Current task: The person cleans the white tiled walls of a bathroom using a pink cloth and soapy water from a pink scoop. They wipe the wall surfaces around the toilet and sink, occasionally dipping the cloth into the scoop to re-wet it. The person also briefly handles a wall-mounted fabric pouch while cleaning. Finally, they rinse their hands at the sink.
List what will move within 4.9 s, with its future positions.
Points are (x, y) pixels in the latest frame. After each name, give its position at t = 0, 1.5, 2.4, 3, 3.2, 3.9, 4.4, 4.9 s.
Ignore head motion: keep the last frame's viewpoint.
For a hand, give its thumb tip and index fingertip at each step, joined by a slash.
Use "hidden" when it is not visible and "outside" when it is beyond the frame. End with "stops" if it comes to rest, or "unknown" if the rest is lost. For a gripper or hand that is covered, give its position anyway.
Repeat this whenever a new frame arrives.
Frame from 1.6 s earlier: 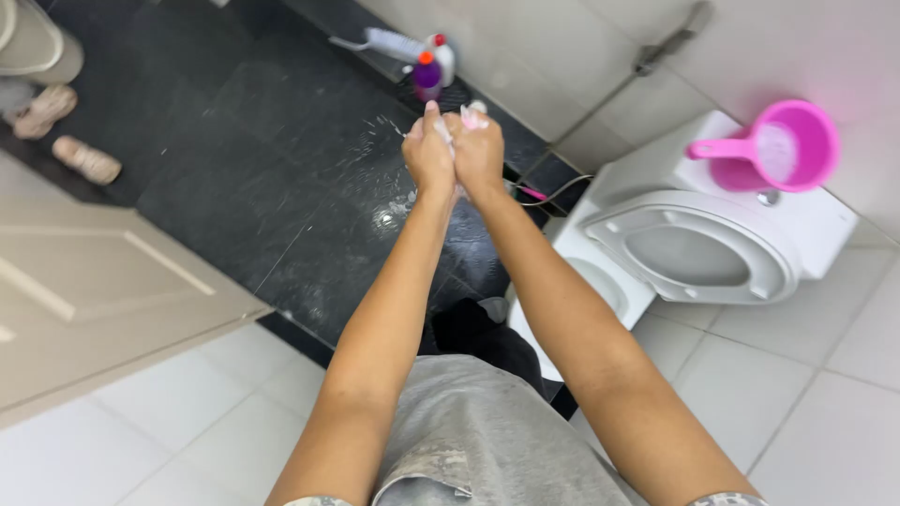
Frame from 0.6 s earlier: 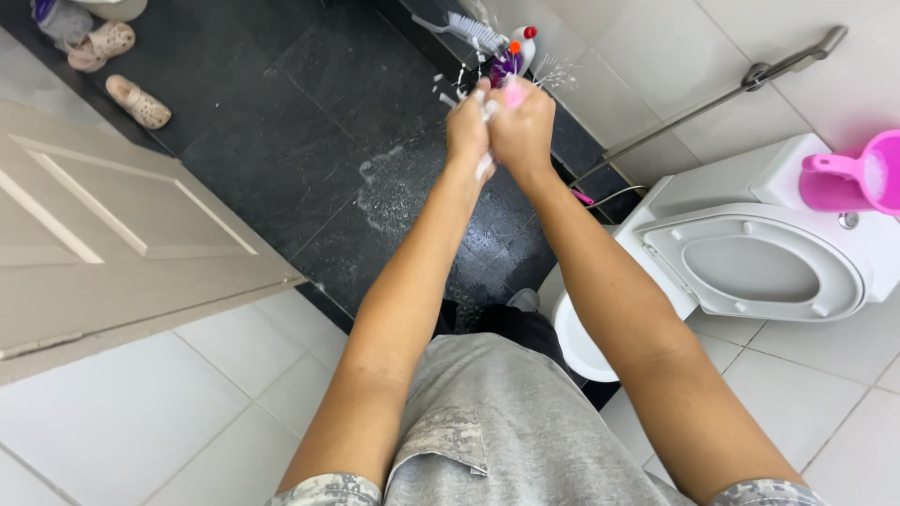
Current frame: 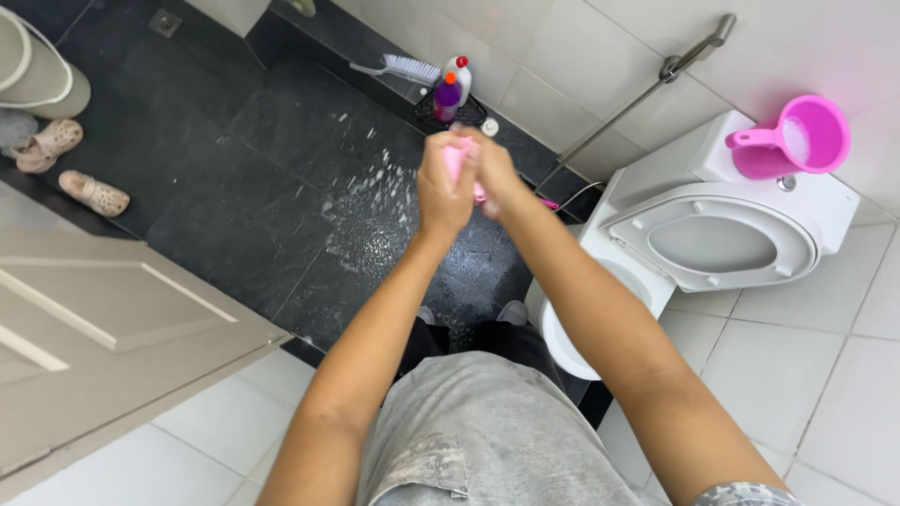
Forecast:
pink cloth: (458, 162) (886, 351) outside outside outside (858, 280) outside outside
left hand: (473, 147)/(461, 143) (878, 348)/(858, 331) outside outside outside (842, 250)/(841, 220) outside outside
right hand: (470, 125)/(460, 147) outside outside outside outside outside outside outside

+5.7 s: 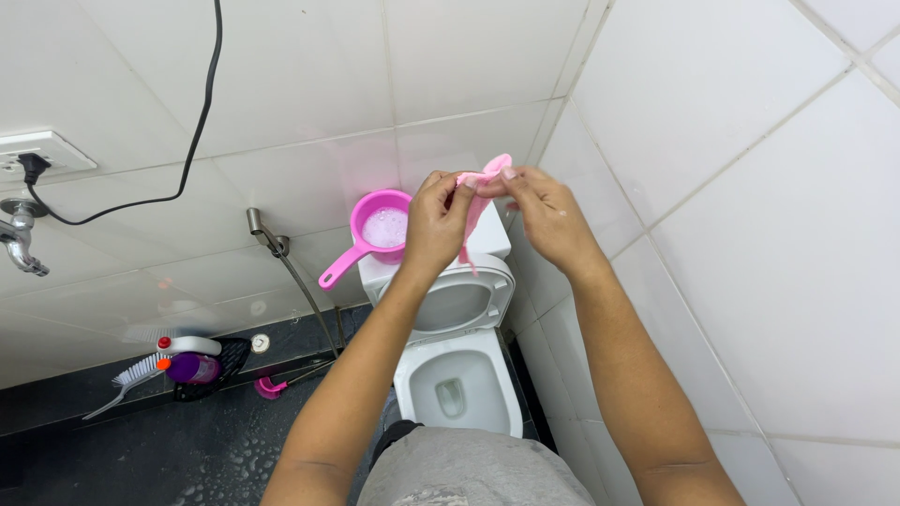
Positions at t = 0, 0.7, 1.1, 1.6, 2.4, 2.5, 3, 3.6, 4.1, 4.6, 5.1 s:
pink cloth: (481, 194) (422, 189) outside outside outside outside outside outside outside outside outside
left hand: (474, 181)/(478, 177) (370, 122)/(387, 121) outside outside outside outside outside outside outside outside outside
right hand: (508, 169)/(485, 187) (437, 183)/(429, 168) outside outside outside outside outside outside outside unknown

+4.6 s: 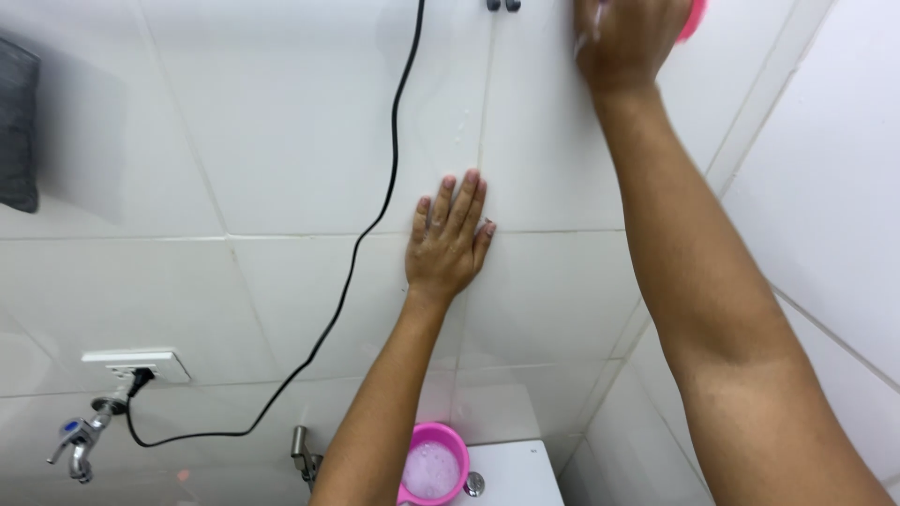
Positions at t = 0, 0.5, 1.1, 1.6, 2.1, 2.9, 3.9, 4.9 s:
pink cloth: (647, 114) (650, 83) (562, 152) hidden hidden (331, 43) hidden (588, 186)
black power cord: (345, 292) (345, 292) (232, 263) (155, 216) (126, 199) (138, 193) (129, 200) (314, 274)
left hand: (490, 220)/(483, 179) (486, 217)/(481, 177) (345, 160)/(314, 117) (288, 126)/(243, 78) (256, 113)/(201, 58) (275, 121)/(215, 64) (309, 144)/(257, 72) (416, 193)/(396, 154)

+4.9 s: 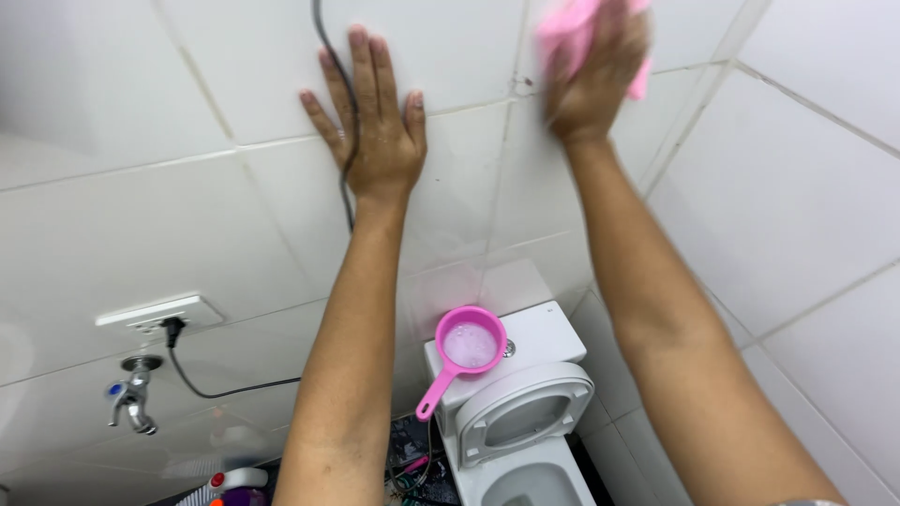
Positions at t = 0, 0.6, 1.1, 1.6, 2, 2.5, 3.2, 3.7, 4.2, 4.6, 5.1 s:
pink cloth: (591, 42) (716, 87) (610, 180) (601, 141) (557, 168) (550, 200) (693, 96) (583, 117) (609, 215) (529, 321) (538, 323)
black power cord: (347, 211) (395, 293) stops
left hand: (410, 87)/(371, 38) (459, 124)/(443, 70) (481, 142)/(467, 91) (473, 141)/(455, 91) (485, 158)/(469, 113) (472, 158)/(458, 113) (462, 168)/(443, 129) (480, 209)/(459, 178) (490, 333)/(489, 322) (535, 446)/(528, 420) (528, 466)/(525, 437)
right hand: (568, 51)/(604, 4) (670, 93)/(713, 65) (608, 158)/(644, 146) (638, 106)/(665, 90) (513, 175)/(527, 132) (511, 209)/(516, 172) (650, 112)/(681, 64) (538, 136)/(554, 93) (637, 192)/(638, 188) (522, 323)/(523, 305) (531, 324)/(532, 311)

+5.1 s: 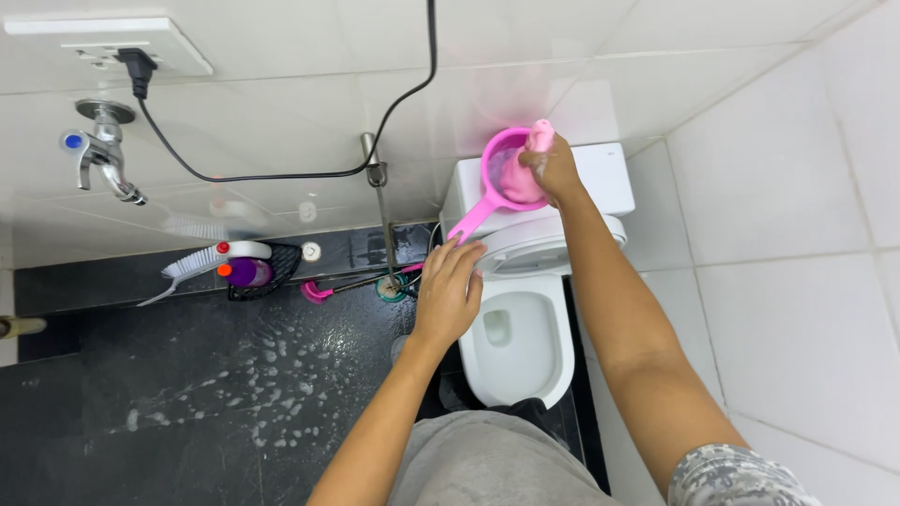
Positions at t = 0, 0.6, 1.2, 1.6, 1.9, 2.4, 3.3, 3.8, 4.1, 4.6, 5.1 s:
pink cloth: (527, 164) (533, 150) (534, 144) (520, 145) (521, 149) (518, 158) (522, 165) (577, 184) (605, 210) (618, 201) (627, 128)
left hand: (476, 276)/(483, 250) (512, 250)/(505, 214) (533, 163)/(530, 147) (534, 169)/(529, 160) (532, 172)/(525, 165) (534, 166)/(523, 163) (510, 145)/(516, 140) (562, 191)/(562, 185) (607, 206)/(595, 199) (621, 186)/(610, 166) (564, 95)/(561, 101)
right hand: (520, 163)/(526, 151) (527, 128)/(528, 133) (528, 105)/(528, 140) (548, 81)/(541, 133) (527, 104)/(526, 127) (518, 93)/(526, 133) (513, 174)/(514, 154) (582, 189)/(592, 173) (615, 207)/(611, 191) (631, 207)/(626, 196) (688, 115)/(662, 104)

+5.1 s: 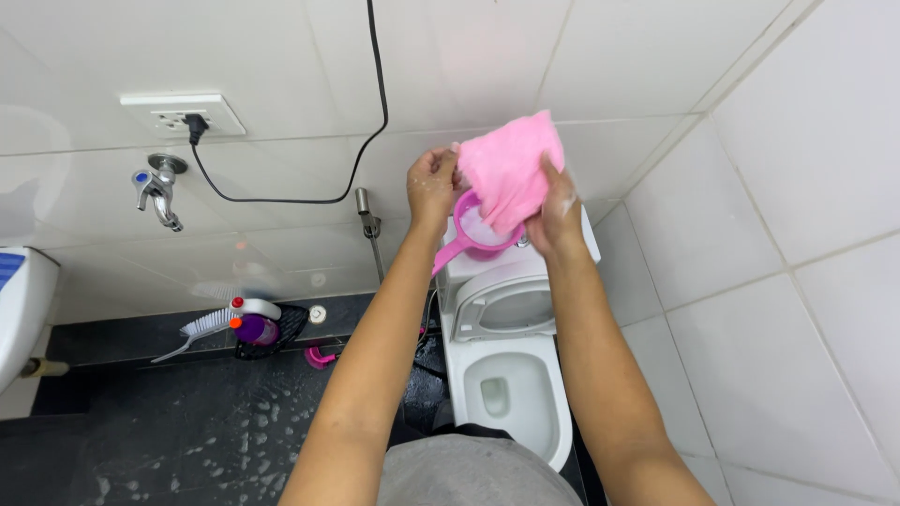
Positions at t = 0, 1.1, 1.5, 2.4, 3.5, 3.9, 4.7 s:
pink cloth: (510, 169) (438, 26) (383, 34) (463, 27) (350, 136) (197, 2) hidden
black power cord: (385, 124) (385, 124) (366, 96) (363, 123) (395, 101) stops
left hand: (456, 148)/(460, 153) (377, 138)/(381, 112) (351, 99)/(323, 65) (372, 151)/(353, 124) (276, 346)/(285, 346) (229, 337)/(239, 338) outside
right hand: (547, 153)/(535, 147) (417, 27)/(429, 12) (360, 58)/(358, 18) (424, 44)/(464, 20) (352, 137)/(354, 122) (174, 32)/outside outside

